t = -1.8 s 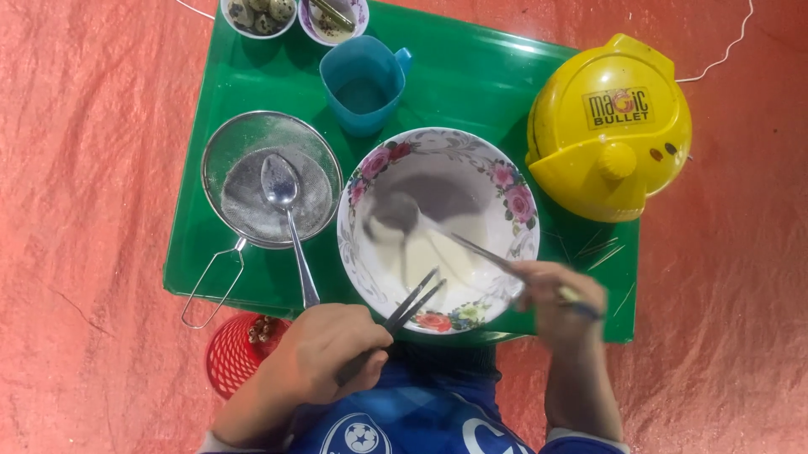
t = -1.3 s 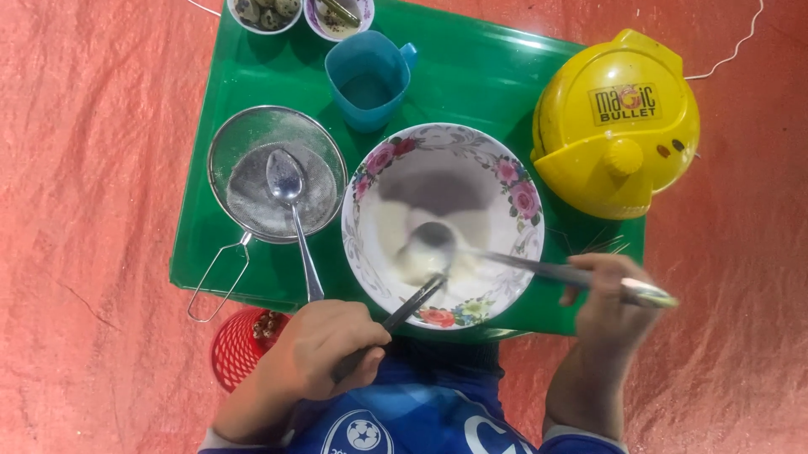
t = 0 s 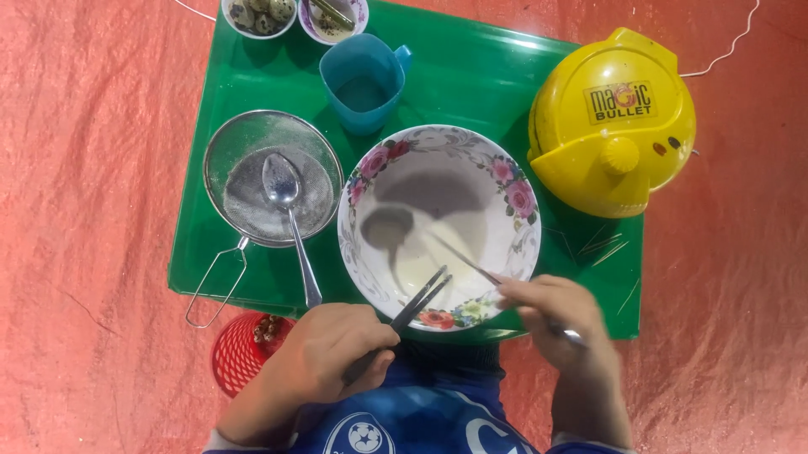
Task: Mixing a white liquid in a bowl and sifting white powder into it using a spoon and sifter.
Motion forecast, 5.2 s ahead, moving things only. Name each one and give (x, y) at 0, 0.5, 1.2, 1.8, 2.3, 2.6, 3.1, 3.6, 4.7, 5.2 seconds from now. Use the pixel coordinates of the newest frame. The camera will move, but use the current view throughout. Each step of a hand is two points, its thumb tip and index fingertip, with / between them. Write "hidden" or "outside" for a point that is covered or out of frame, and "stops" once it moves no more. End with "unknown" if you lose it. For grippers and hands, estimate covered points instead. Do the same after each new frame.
long-handled metal ladle: (470, 262) (485, 239) (536, 269) (510, 282) (546, 263) (551, 260) (536, 251) (526, 241) (516, 249) (535, 251)
pair of black chopsticks: (403, 318) (399, 314) (369, 280) (352, 268) (371, 290) (394, 308) (415, 295) (413, 286) (423, 291) (423, 291)
left hand: (388, 350)/(394, 342) (383, 349)/(387, 337) (359, 313)/(363, 302) (338, 296)/(344, 287) (357, 316)/(364, 304) (381, 335)/(388, 321) (395, 340)/(403, 305) (394, 326)/(396, 299) (333, 366)/(318, 305) (255, 315)/(199, 272)
right hand: (523, 308)/(500, 294) (540, 283)/(518, 269) (573, 332)/(553, 319) (552, 288)/(545, 296) (594, 337)/(584, 323) (599, 349)/(593, 330) (567, 309)/(561, 295) (559, 304)/(550, 288) (552, 304)/(543, 279) (584, 304)/(568, 277)

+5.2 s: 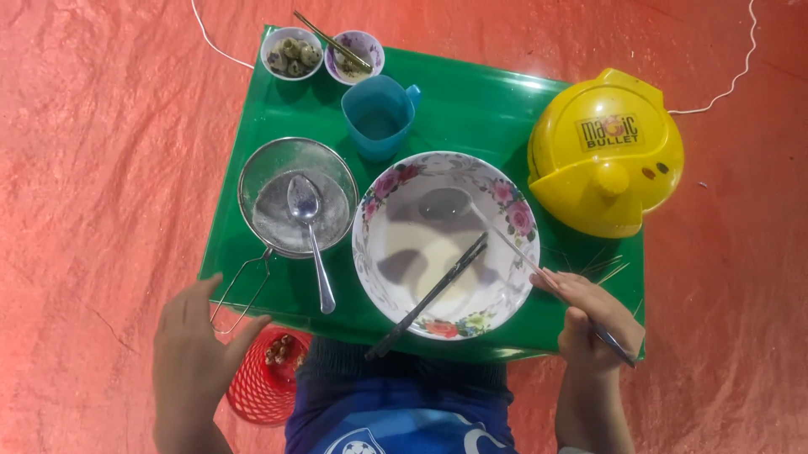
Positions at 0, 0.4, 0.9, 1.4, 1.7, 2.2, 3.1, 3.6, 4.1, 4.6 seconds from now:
long-handled metal ladle: (520, 255) (522, 250) (504, 247) (499, 260) (491, 263) stops
metal sieve with wire handle: (292, 211) (291, 211) (329, 208) (411, 227) (428, 235) (438, 239) stops
metal tablespoon: (313, 236) (313, 236) (346, 253) (420, 264) (438, 270) (449, 273) (451, 266) (487, 237) (329, 213) (335, 198)
left hand: (269, 321)/(221, 280) (256, 313)/(232, 286) (260, 313)/(239, 289) (338, 305)/(324, 278) (353, 312)/(343, 284) (369, 318)/(356, 282) (361, 326)/(333, 261) (293, 277)/(231, 231) (324, 264)/(213, 209) (315, 260)/(208, 211)
right hand: (571, 309)/(557, 285) (590, 288)/(573, 276) (554, 260)/(543, 260) (559, 322)/(575, 266) (582, 350)/(606, 269) (635, 336)/(642, 272) (464, 327)/(454, 308) (531, 264)/(513, 251) (359, 233)/(340, 231) (356, 211)/(338, 208)

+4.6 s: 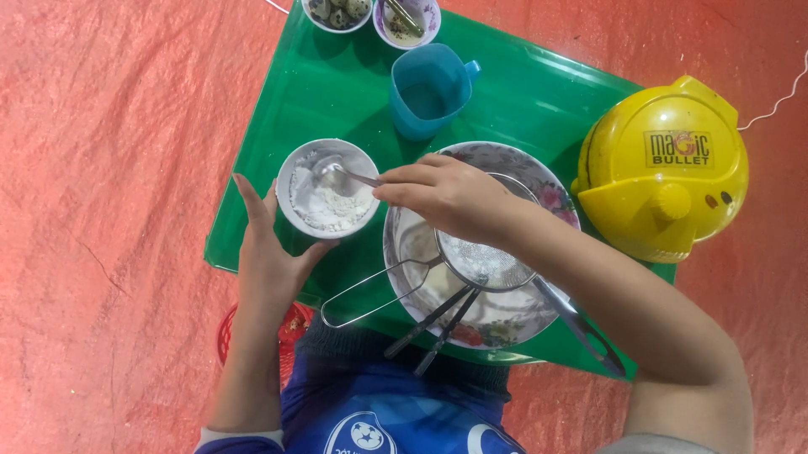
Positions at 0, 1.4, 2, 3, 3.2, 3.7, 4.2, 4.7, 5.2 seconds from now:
left hand: (339, 243)/(231, 174) (329, 247)/(224, 179) (330, 251)/(222, 182) (347, 287)/(329, 255) (343, 295)/(331, 258) (332, 301)/(332, 258) (334, 304)/(333, 262) (338, 306)/(336, 264) (361, 314)/(349, 261)
right hand: (395, 199)/(377, 194) (420, 181)/(395, 178) (406, 184)/(386, 179) (410, 193)/(389, 186) (403, 195)/(385, 188) (411, 193)/(392, 187) (406, 191)/(386, 187) (410, 189)/(389, 185) (402, 188)/(386, 185)

